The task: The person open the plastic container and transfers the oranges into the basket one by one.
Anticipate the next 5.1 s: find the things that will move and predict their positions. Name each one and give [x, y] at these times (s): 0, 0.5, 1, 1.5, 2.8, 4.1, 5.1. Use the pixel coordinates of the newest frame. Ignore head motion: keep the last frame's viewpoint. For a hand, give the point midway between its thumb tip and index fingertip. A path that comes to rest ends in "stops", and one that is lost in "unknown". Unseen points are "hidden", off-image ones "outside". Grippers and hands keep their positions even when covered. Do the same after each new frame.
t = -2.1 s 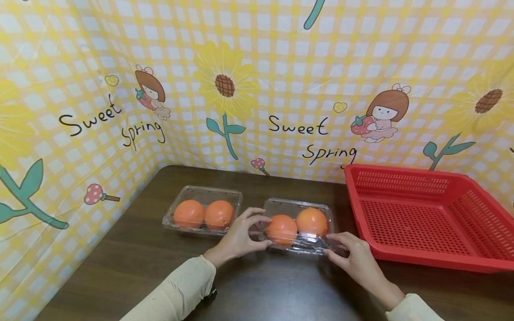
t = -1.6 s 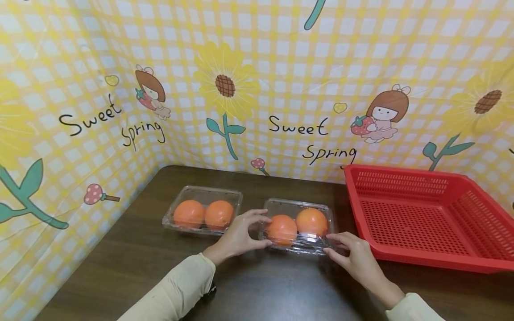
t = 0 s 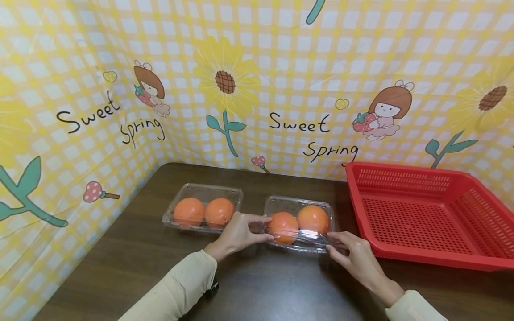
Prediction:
left hand: [264, 227] [262, 229] [256, 234] [257, 237] [257, 237] [257, 234] [259, 232]

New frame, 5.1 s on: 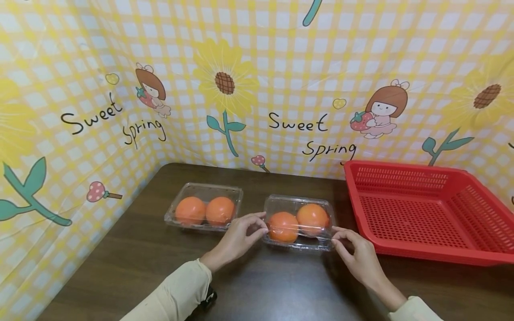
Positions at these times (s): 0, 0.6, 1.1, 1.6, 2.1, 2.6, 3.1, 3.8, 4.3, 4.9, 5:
clear plastic clamshell container: [298, 222] [299, 221] [298, 222] [299, 220] [299, 216] stops
left hand: [259, 230] [259, 216] [260, 203] [262, 188] [264, 172] [264, 162] [265, 158] [265, 160] [265, 164] [265, 171] [265, 173]
right hand: [323, 239] [325, 229] [327, 214] [327, 195] [327, 178] [325, 167] [324, 163] [321, 162] [319, 164] [320, 169] [320, 170]

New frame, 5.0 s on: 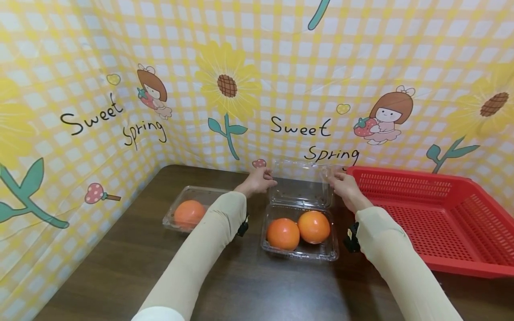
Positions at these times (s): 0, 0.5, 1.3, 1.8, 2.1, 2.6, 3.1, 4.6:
left hand: [266, 177] [266, 179] [267, 182] [272, 184] [277, 188] [269, 193] [264, 200] [266, 224]
right hand: [322, 174] [320, 179] [318, 181] [315, 183] [315, 184] [314, 193] [311, 202] [316, 212]

